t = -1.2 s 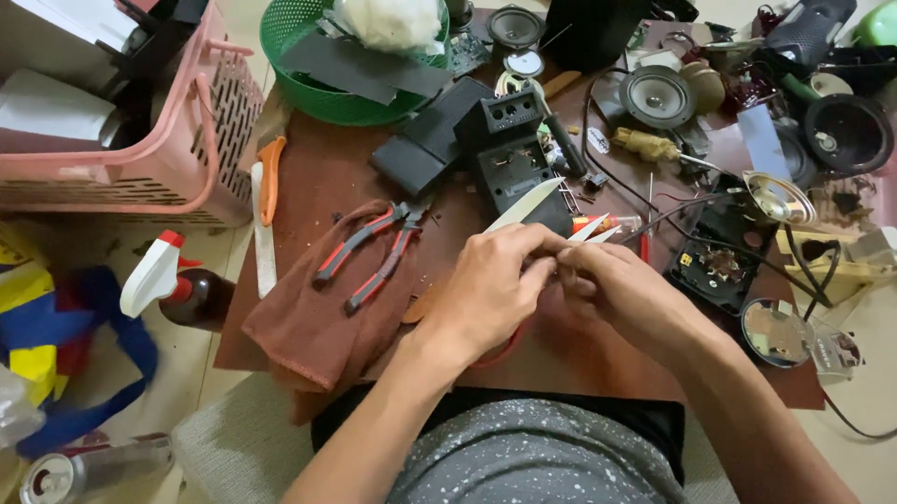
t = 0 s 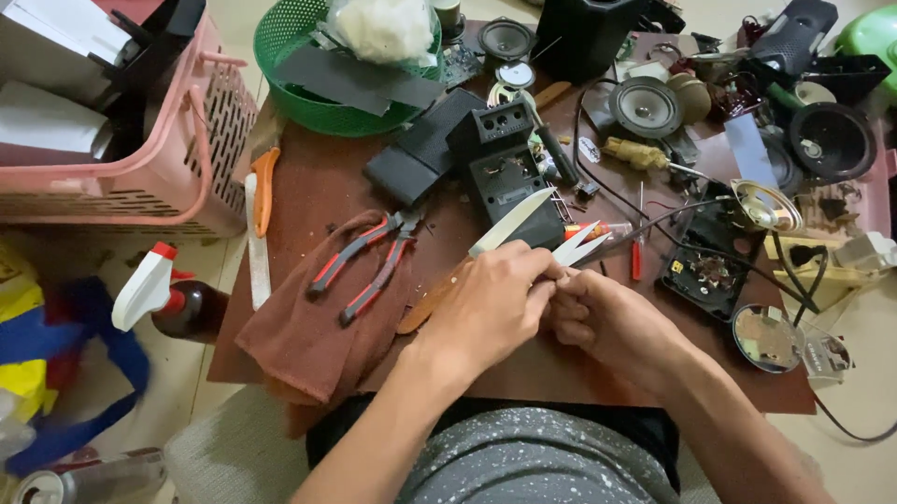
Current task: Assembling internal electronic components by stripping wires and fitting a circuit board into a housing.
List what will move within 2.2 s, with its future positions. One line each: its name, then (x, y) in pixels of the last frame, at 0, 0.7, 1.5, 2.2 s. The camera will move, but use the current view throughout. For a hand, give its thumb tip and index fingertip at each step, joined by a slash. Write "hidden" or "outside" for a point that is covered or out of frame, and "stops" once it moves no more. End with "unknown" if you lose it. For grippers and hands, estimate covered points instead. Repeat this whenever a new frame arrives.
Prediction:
left hand: (550, 283)/(557, 283) (563, 255)/(548, 273) (556, 272)/(569, 259) (552, 243)/(547, 255)
right hand: (553, 284)/(561, 294) (565, 272)/(577, 290) (560, 260)/(577, 294) (558, 255)/(565, 277)

